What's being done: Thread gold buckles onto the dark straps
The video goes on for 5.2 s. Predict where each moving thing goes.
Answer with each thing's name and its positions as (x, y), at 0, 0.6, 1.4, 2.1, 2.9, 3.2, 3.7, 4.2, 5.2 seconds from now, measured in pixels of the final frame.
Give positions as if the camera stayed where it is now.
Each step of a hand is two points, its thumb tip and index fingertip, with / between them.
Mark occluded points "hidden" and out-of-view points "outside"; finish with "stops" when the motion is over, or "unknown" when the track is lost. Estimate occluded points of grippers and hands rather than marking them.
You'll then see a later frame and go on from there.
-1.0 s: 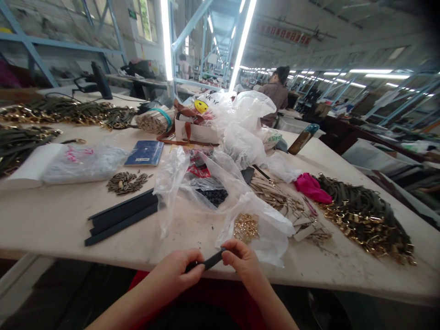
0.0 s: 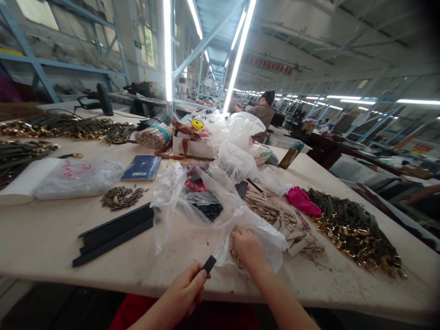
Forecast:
dark leather strap: (206, 269) (197, 259) (200, 275) (207, 271) (206, 273) (208, 280) (196, 261) (192, 247) (194, 276)
gold buckle: hidden (205, 262) (210, 264) (205, 279) (200, 279) (203, 281) hidden hidden (202, 273)
small black keeper loop: hidden hidden hidden hidden hidden hidden hidden (213, 225) (205, 284)
left hand: (210, 269)/(208, 280) (206, 263)/(203, 268) (203, 276)/(206, 286) (207, 277)/(202, 286) (205, 277)/(202, 288) (208, 289)/(199, 296) (197, 262)/(198, 268) (193, 247)/(193, 254) (199, 277)/(200, 257)
right hand: (239, 237)/(234, 240) (203, 268)/(205, 261) (215, 264)/(218, 259) (211, 270)/(208, 278) (206, 279)/(207, 279) (206, 283)/(210, 287) (216, 219)/(213, 221) (213, 224)/(212, 227) (205, 280)/(200, 272)

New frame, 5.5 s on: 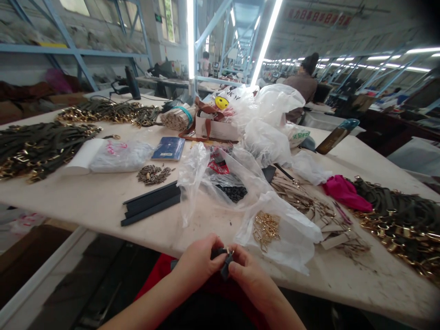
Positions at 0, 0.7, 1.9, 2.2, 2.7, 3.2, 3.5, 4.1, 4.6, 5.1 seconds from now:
dark leather strap: (219, 253) (225, 260) (203, 229) stops
gold buckle: (230, 251) (244, 253) (227, 225) stops
dark leather strap: hidden hidden hidden hidden (190, 250) (202, 253) (207, 264) (221, 259) (230, 259) (222, 250)
small black keeper loop: hidden hidden hidden hidden hidden (235, 198) (235, 221) (235, 248) hidden hidden
left hand: (225, 255)/(222, 255) (229, 272)/(227, 266) (175, 215)/(178, 216) (160, 213)/(160, 212) (205, 236)/(198, 237) (213, 239)/(210, 231) (219, 247)/(218, 243) (213, 262)/(212, 266) (230, 267)/(228, 276) (228, 254)/(229, 254)
right hand: (229, 267)/(227, 258) (233, 253)/(239, 244) (224, 228)/(225, 218) (220, 239)/(220, 226) (238, 199)/(234, 195) (235, 201)/(234, 201) (237, 219)/(237, 218) (235, 253)/(236, 249) (232, 265)/(234, 260) (259, 235)/(258, 237)

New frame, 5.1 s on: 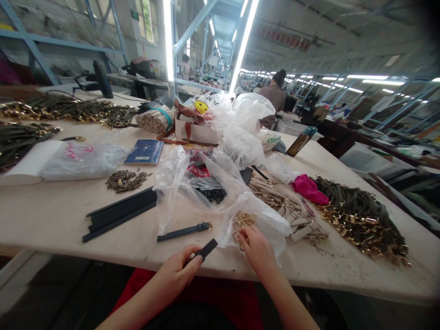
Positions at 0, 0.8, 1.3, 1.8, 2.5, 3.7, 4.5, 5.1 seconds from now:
dark leather strap: (199, 256) (196, 254) (194, 253) (194, 252) (191, 267) (203, 263) stops
gold buckle: hidden (207, 263) (204, 263) (212, 247) (206, 254) (203, 268) stops
left hand: (205, 259)/(207, 259) (204, 261)/(207, 261) (201, 259)/(201, 262) (200, 255)/(201, 260) (191, 268)/(192, 277) (204, 269)/(197, 275) (202, 268)/(196, 273) (203, 265)/(194, 272)
right hand: (237, 236)/(236, 238) (206, 272)/(208, 270) (204, 266)/(204, 267) (217, 247)/(215, 249) (209, 257)/(211, 247) (214, 255)/(209, 266) (203, 264)/(203, 266) (205, 263)/(201, 266)

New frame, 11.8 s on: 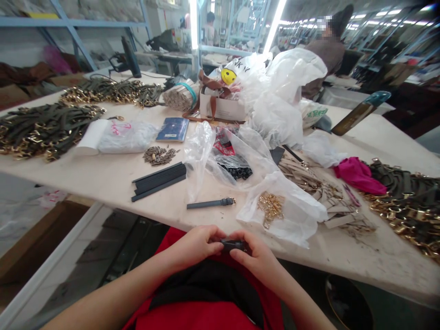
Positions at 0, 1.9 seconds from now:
left hand: (220, 249)/(227, 246) (230, 246)/(228, 252)

